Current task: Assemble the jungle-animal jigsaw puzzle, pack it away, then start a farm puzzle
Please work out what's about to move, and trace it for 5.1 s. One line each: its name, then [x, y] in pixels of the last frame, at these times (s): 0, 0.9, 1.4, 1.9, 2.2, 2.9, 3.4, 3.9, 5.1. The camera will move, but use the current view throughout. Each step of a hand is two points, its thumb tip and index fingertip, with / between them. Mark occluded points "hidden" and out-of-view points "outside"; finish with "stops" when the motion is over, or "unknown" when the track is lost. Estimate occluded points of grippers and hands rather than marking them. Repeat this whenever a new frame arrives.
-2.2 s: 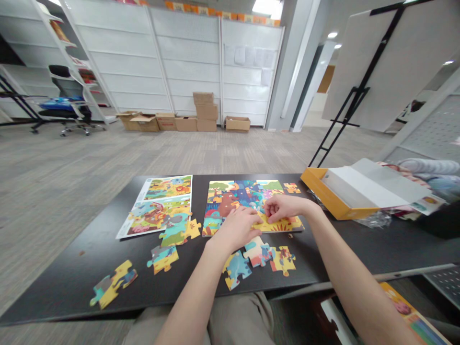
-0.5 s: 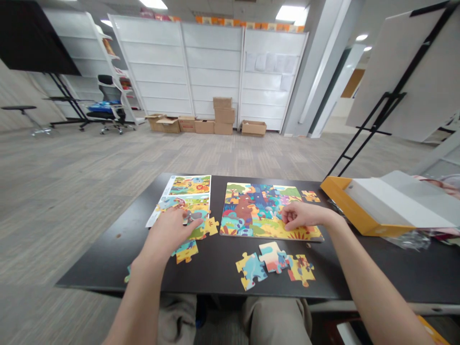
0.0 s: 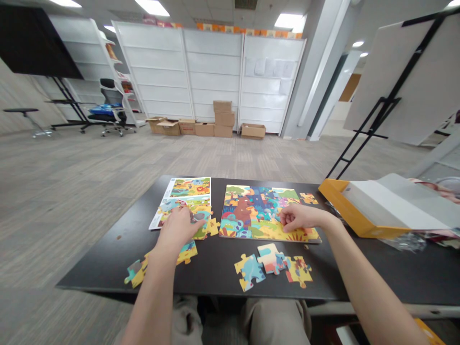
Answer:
green and teal corner puzzle piece: [201, 231] [201, 231] [201, 230] [204, 232] [229, 226] [223, 231] [223, 231] [234, 230] [226, 228]
left hand: [202, 219]/[191, 218] [199, 210]/[195, 208] [199, 242]/[201, 225] [203, 226]/[201, 225] [231, 218]/[230, 215] [229, 238]/[234, 218] [232, 239]/[236, 222] [231, 236]/[236, 231] [229, 236]/[233, 222]
right hand: [284, 233]/[286, 227] [285, 233]/[286, 227] [284, 232]/[286, 227] [284, 233]/[286, 227] [269, 218]/[271, 215] [247, 219]/[251, 219] [245, 219]/[248, 220] [252, 222]/[252, 223] [266, 205]/[268, 208]

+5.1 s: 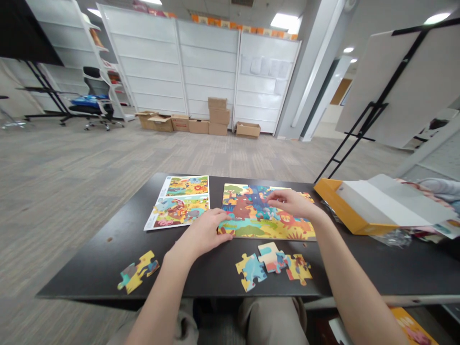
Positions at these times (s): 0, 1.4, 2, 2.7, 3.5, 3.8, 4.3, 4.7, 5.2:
yellow and gray puzzle piece: [195, 210] [198, 209] [198, 206] [199, 205] [244, 210] [243, 210] stops
left hand: [230, 235]/[233, 221] [202, 212]/[202, 205] [202, 239]/[204, 219] [203, 210]/[201, 194] [239, 239]/[239, 223] [238, 236]/[241, 222] [241, 236]/[243, 223] [241, 237]/[242, 223] [228, 210]/[231, 202]
right hand: [267, 204]/[268, 206] [257, 208]/[259, 213] [257, 207]/[260, 212] [254, 205]/[257, 210] [246, 207]/[250, 204] [246, 207]/[248, 204] [247, 213]/[247, 208] stops

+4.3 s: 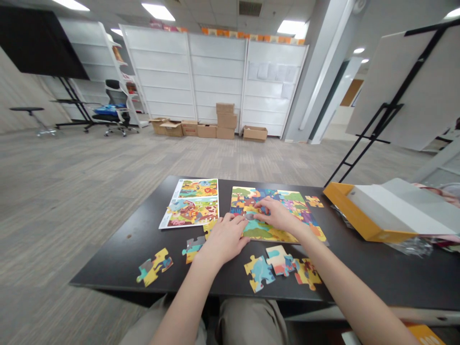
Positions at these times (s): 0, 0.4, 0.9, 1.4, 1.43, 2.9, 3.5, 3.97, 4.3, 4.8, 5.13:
orange patterned puzzle piece: hidden hidden hidden hidden hidden hidden [195, 214] [195, 214] [192, 214] [189, 210] [163, 208]
left hand: [249, 238]/[251, 225] [249, 238]/[250, 225] [236, 212]/[239, 204] [238, 214]/[240, 207] [238, 214]/[240, 207] [239, 214]/[240, 207] [199, 221]/[198, 209] [201, 217]/[199, 207] [198, 218]/[194, 208] [199, 213]/[191, 201] [172, 208]/[161, 202]
right hand: [254, 215]/[254, 210] [254, 217]/[253, 213] [255, 218]/[253, 214] [255, 219]/[253, 213] [255, 219]/[253, 213] [255, 219]/[252, 215] [255, 219]/[253, 215] [256, 219]/[253, 214] [275, 202]/[274, 202] [322, 215]/[321, 217] [320, 188]/[318, 188]

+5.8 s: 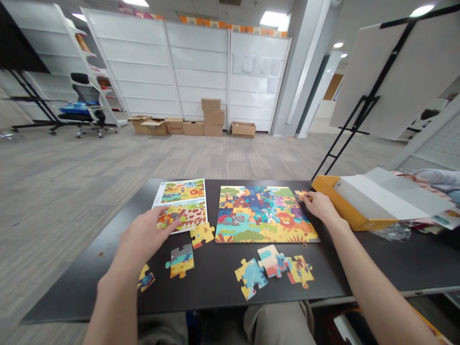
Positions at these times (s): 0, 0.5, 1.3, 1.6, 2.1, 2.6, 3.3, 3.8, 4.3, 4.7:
orange patterned puzzle piece: [168, 218] [173, 222] [202, 215] [221, 208] [229, 205] stops
orange and yellow puzzle piece: [302, 196] [306, 198] [310, 202] [307, 193] [243, 197] [241, 203] stops
left hand: [177, 219]/[167, 211] [177, 224]/[171, 218] [205, 219]/[206, 212] [221, 218]/[221, 213] [236, 216]/[229, 208] [237, 219]/[229, 208] [242, 217]/[234, 206] [242, 218]/[235, 205] [176, 209]/[181, 200] [162, 221]/[160, 216]
right hand: [303, 197]/[304, 200] [304, 200]/[310, 195] [309, 197]/[311, 194] [312, 186]/[312, 185] [243, 190]/[251, 189] [242, 198]/[244, 197] [242, 205]/[239, 200] stops

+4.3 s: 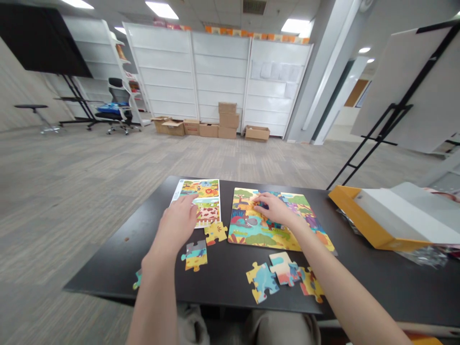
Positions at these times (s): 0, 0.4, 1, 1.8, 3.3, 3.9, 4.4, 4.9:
yellow multicolored puzzle piece: hidden [179, 217] [195, 212] [246, 202] [270, 219] [269, 219] [269, 218] [279, 217]
left hand: [195, 205]/[198, 197] [180, 215]/[178, 210] [198, 217]/[199, 199] [245, 214]/[244, 195] [258, 229]/[258, 222] stops
right hand: [255, 207]/[252, 203] [255, 207]/[252, 204] [255, 207]/[252, 203] [255, 201]/[253, 201] [272, 215]/[273, 215] [270, 219]/[273, 216] [270, 218]/[274, 216] [280, 215]/[284, 215]

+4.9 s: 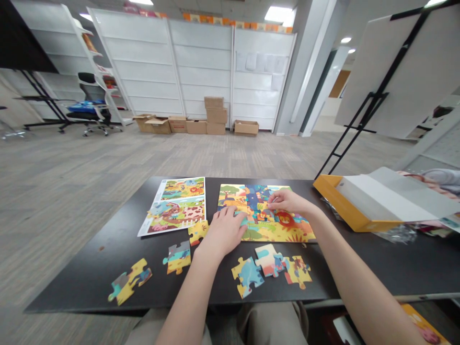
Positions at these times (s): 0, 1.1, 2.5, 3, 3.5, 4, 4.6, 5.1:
yellow multicolored puzzle piece: [264, 210] [266, 209] [259, 201] [259, 199] [266, 195] [297, 201] [297, 209] [294, 211]
left hand: [244, 225]/[245, 217] [245, 225]/[246, 217] [245, 225]/[244, 217] [245, 225]/[244, 217] [245, 226]/[243, 219] [255, 240]/[244, 218] stops
right hand: [265, 209]/[270, 208] [269, 205]/[272, 205] [262, 197]/[263, 196] [264, 194]/[265, 193] [270, 189]/[273, 190] [302, 192]/[303, 194] [303, 205]/[305, 206] [299, 213]/[300, 210]

